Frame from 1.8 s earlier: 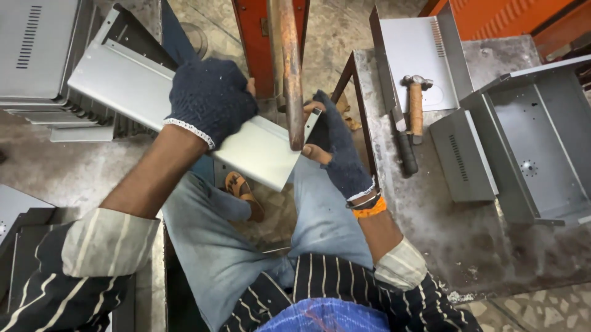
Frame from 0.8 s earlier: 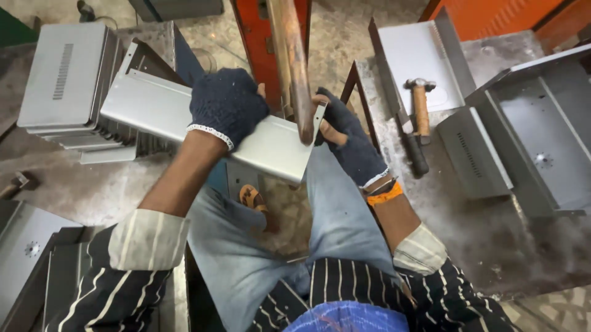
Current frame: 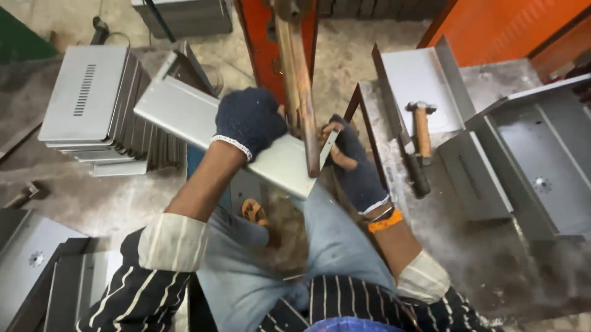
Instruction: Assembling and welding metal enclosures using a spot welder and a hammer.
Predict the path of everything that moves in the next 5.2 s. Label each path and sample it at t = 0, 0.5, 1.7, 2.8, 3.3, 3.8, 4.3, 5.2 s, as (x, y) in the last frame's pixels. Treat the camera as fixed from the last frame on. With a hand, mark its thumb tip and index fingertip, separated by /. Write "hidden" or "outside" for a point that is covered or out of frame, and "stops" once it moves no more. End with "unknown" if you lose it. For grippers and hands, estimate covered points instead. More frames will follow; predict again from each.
grey sheet-metal enclosure with vented end: (231, 127) (239, 192) outside (540, 150) stops
grey folded enclosure body with holes: (83, 286) (83, 286) (83, 286) (109, 299) (124, 306) outside (542, 293) (344, 148)
left hand: (284, 107)/(273, 110) (290, 161)/(275, 177) (408, 212)/(410, 210) (138, 293)/(120, 285) (146, 238)/(120, 224) (285, 226)/(274, 210) (405, 205)/(405, 195) (106, 132)/(31, 157)
right hand: (330, 148)/(328, 128) (357, 169)/(342, 153) (556, 129)/(570, 134) (241, 253)/(238, 242) (198, 284)/(163, 239) (259, 237)/(335, 155) (421, 209)/(410, 198) (345, 195)/(341, 183)

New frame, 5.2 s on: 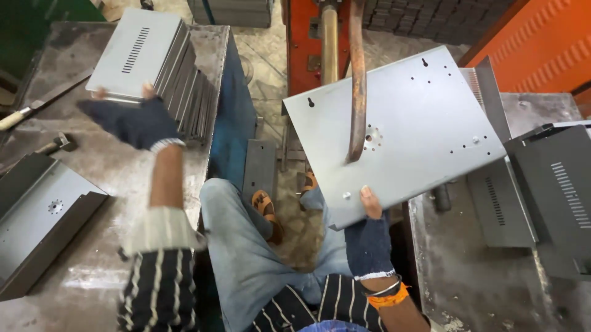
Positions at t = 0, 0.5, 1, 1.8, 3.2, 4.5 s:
grey folded enclosure body with holes: (395, 134) (389, 123) (392, 126) (405, 142) (405, 141) (449, 92)
grey vented end panel: (135, 53) (128, 43) (111, 22) (264, 173) (298, 162) (321, 114)
left hand: (146, 93)/(76, 102) (125, 71)/(82, 76) (43, 35)/(30, 32) (269, 175)/(299, 170) (290, 156)/(315, 151) (354, 179)/(314, 115)
right hand: (367, 197)/(363, 184) (352, 209)/(363, 188) (348, 213)/(360, 192) (356, 207)/(364, 188) (355, 222)/(359, 190) (384, 142)/(373, 137)

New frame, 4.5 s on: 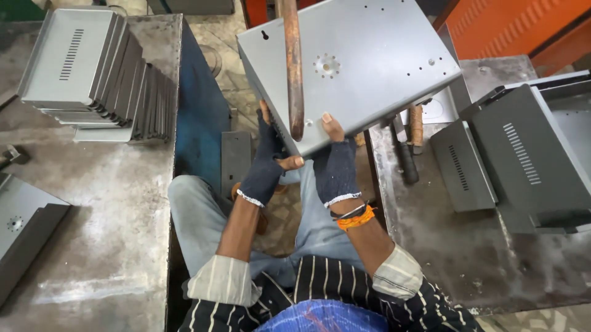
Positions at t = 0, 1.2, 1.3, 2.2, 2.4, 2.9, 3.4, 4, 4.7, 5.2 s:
grey folded enclosure body with holes: (349, 66) (348, 62) (348, 67) (335, 93) (344, 79) (351, 78) (346, 74) (354, 74) (334, 71) (309, 69)
grey vented end panel: (263, 100) (261, 100) (264, 102) (323, 169) (332, 159) (337, 156) (335, 152) (349, 153) (334, 154) (308, 152)
left hand: (305, 162)/(261, 101) (301, 161)/(256, 100) (303, 165)/(259, 101) (257, 140)/(270, 120) (267, 135)/(278, 121) (270, 131)/(281, 123) (264, 131)/(281, 119) (306, 149)/(279, 113) (289, 150)/(252, 111) (255, 151)/(241, 129)
right hand: (329, 121)/(320, 118) (328, 122)/(320, 117) (328, 124)/(321, 119) (387, 127)/(384, 108) (396, 118)/(405, 87) (401, 120)/(390, 103) (400, 117)/(386, 109) (413, 106)/(391, 93) (395, 107)/(386, 90) (364, 111)/(362, 101)

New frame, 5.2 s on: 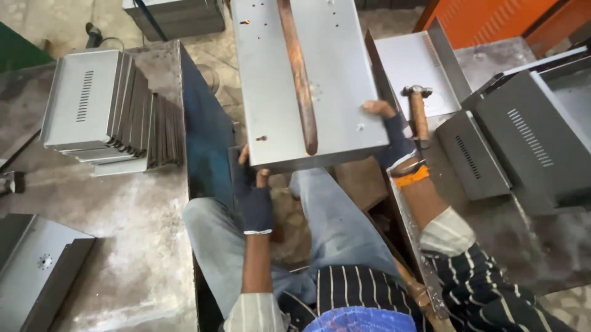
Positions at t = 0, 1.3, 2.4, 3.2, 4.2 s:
grey folded enclosure body with holes: (309, 81) (345, 114) (385, 101) (388, 105) (383, 103)
grey vented end panel: (319, 161) (324, 176) (301, 152) (305, 157) (300, 153)
left hand: (267, 167)/(251, 148) (308, 161)/(266, 156) (311, 158)/(289, 116) (311, 158)/(290, 124) (304, 141)/(284, 110)
right hand: (369, 114)/(365, 104) (384, 141)/(372, 135) (334, 89)/(353, 107) (335, 93)/(361, 103) (332, 86)/(353, 94)

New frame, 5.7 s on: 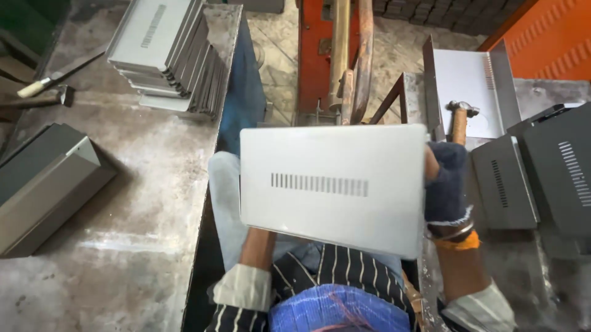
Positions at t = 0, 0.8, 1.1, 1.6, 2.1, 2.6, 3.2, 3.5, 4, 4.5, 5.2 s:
grey folded enclosure body with holes: (332, 198) (278, 105) (272, 72) (269, 72) (268, 71) (268, 71) (270, 75) (271, 76) (279, 66) (285, 59) (280, 105)
grey vented end panel: (331, 187) (362, 148) (363, 117) (363, 112) (362, 111) (363, 110) (363, 113) (363, 113) (369, 108) (368, 104) (372, 141)
left hand: (245, 140)/(266, 130) (335, 88)/(307, 104) (333, 71)/(308, 74) (322, 66)/(302, 76) (320, 69)/(300, 77) (323, 66)/(304, 78) (324, 71)/(304, 81) (324, 69)/(306, 82) (336, 52)/(320, 62) (337, 61)/(322, 66) (337, 89)/(317, 98)
right hand: (407, 139)/(398, 154) (391, 137)/(391, 107) (351, 131)/(373, 83) (346, 131)/(367, 87) (348, 127)/(366, 87) (347, 128)/(364, 88) (347, 128)/(366, 86) (346, 131)/(365, 87) (376, 92)/(375, 69) (392, 83)/(383, 66) (368, 146)/(390, 102)

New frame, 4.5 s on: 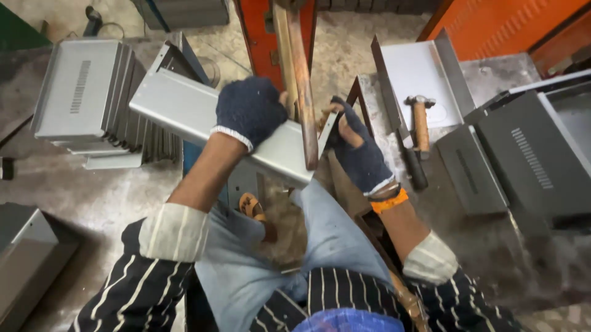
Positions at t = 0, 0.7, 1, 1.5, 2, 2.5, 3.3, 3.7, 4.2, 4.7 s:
grey folded enclosure body with holes: (229, 120) (233, 173) (254, 218) (403, 254) outside outside outside stops
grey vented end panel: (324, 143) (339, 188) (361, 212) outside outside outside outside stops
flat metal file with black handle: (406, 140) (406, 140) (406, 140) (406, 140) (406, 140) (406, 140) (410, 136) (406, 149) (320, 171) (323, 187)
left hand: (285, 103)/(271, 110) (290, 135)/(273, 146) (299, 167)/(283, 185) (450, 211)/(421, 225) (587, 283)/outside (444, 190)/(448, 178) (353, 183)/(354, 184) (280, 142)/(271, 125) (288, 90)/(305, 85) (296, 97)/(314, 100)
right hand: (342, 117)/(330, 100) (334, 185)/(346, 135) (370, 181)/(350, 141) (495, 165)/(468, 166) outside outside (414, 151)/(425, 148) (400, 169)/(402, 152) (327, 208)/(323, 218) (331, 213)/(317, 226)

